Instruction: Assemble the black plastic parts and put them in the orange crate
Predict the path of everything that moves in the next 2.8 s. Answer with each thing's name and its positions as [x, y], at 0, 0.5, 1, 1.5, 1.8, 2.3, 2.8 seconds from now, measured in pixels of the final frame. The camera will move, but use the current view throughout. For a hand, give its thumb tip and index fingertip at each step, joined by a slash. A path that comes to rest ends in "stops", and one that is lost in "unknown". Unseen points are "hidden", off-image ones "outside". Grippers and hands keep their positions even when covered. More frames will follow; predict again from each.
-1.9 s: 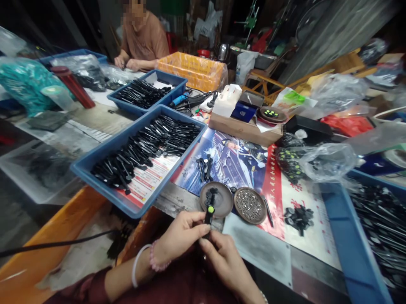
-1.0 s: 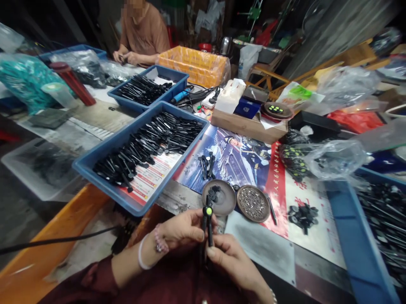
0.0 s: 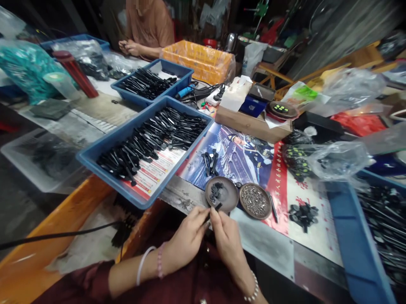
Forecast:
black plastic compass with green hinge dot: [209, 223] [209, 216] [207, 227] [207, 219] [207, 210] [207, 217] [202, 216]
left hand: [209, 222]/[220, 221] [213, 220]/[214, 225] [205, 234]/[205, 240] [211, 234]/[214, 216] [213, 219]/[215, 218] [196, 233]/[213, 223] [206, 228]/[210, 218]
right hand: [214, 210]/[214, 228] [203, 231]/[204, 242] [208, 247]/[220, 261] [206, 237]/[211, 251] [203, 227]/[206, 240] [219, 240]/[224, 257] [198, 234]/[200, 249]

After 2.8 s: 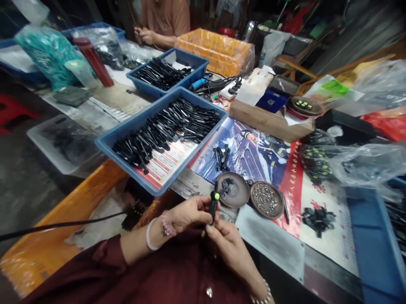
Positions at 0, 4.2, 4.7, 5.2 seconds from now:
left hand: [217, 219]/[221, 210] [223, 171]/[226, 169] [229, 151]/[224, 147] [229, 150]/[223, 152]

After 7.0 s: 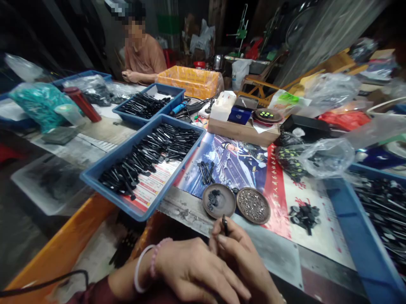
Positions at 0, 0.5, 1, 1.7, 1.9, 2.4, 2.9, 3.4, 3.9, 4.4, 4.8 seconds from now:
slim black plastic leg: [225, 228] [232, 274] [237, 290] [240, 280] hidden hidden hidden [217, 254] [217, 252] [218, 250] [218, 247]
left hand: outside outside outside/[230, 300] [222, 301]/[231, 295] outside/[235, 294] outside outside outside outside outside [218, 303]/outside
right hand: [218, 236]/[216, 234] [221, 287]/[215, 284] [224, 289]/[220, 298] [229, 273]/[215, 267] [232, 288]/[209, 271] [241, 298]/[219, 272] [236, 298]/[214, 278] [212, 258]/[210, 254] [210, 258]/[207, 250] [210, 254]/[206, 249] [210, 249]/[205, 246]

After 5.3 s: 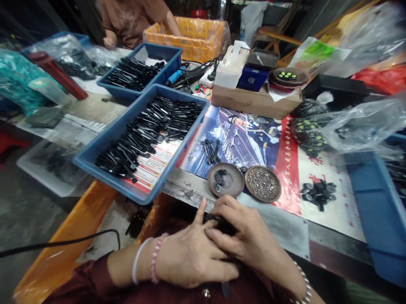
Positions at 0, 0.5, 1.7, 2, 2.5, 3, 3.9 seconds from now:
black plastic leg with round end: hidden hidden [191, 200] [192, 212] [192, 213] [195, 215] [201, 228]
slim black plastic leg: [222, 225] [237, 205] [194, 203] [195, 215] [196, 213] [202, 217] [205, 229]
small dark washer: hidden hidden hidden hidden [224, 175] [232, 176] [214, 214]
left hand: [224, 273]/[237, 276] [222, 252]/[237, 251] [199, 200]/[203, 203] [196, 203]/[200, 207] [202, 211]/[202, 217] [208, 214]/[206, 217] [210, 213]/[210, 224]
right hand: [213, 228]/[211, 225] [246, 207]/[235, 205] [228, 202]/[222, 203] [240, 175]/[235, 173] [226, 175]/[224, 175] [233, 174]/[230, 175] [214, 211]/[215, 217]

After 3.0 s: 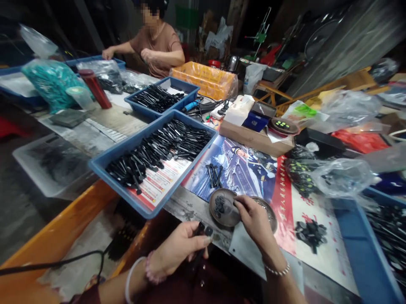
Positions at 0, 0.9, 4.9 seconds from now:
black plastic leg with round end: [199, 236] [204, 252] [226, 264]
slim black plastic leg: [205, 240] [208, 254] [228, 268]
small dark washer: [235, 203] [217, 239] hidden
left hand: [212, 238]/[209, 242] [215, 236]/[212, 248] [233, 265]/[226, 264]
right hand: [236, 201]/[233, 201] [219, 235]/[217, 243] outside

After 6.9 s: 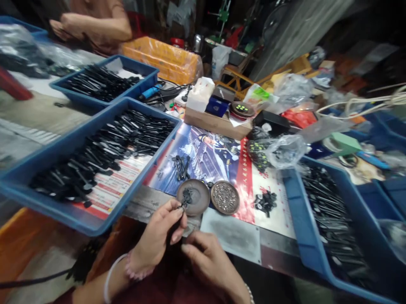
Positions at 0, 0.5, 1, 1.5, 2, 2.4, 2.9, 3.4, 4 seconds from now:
black plastic leg with round end: [178, 216] [188, 225] [192, 237] [193, 244] [190, 243] hidden hidden hidden hidden
slim black plastic leg: [180, 219] [190, 228] [194, 239] [194, 246] [192, 246] hidden hidden hidden hidden
black plastic hinge cap with stem: hidden [260, 202] [259, 217] [207, 240] [204, 236] [196, 244] [197, 240] [197, 229] [191, 228]
left hand: [184, 209]/[180, 212] [196, 222]/[190, 225] [200, 236]/[194, 233] [198, 246]/[194, 243] [197, 246]/[192, 246] [198, 251]/[201, 233] [198, 245]/[200, 226] [197, 235]/[199, 220] [193, 234]/[192, 230]
right hand: [184, 244]/[187, 255] [260, 206]/[257, 205] [250, 215]/[258, 215] [214, 231]/[211, 229] [210, 226]/[207, 227] [203, 236]/[200, 239] [202, 224]/[199, 233] [222, 205]/[217, 204] [227, 196]/[226, 198]

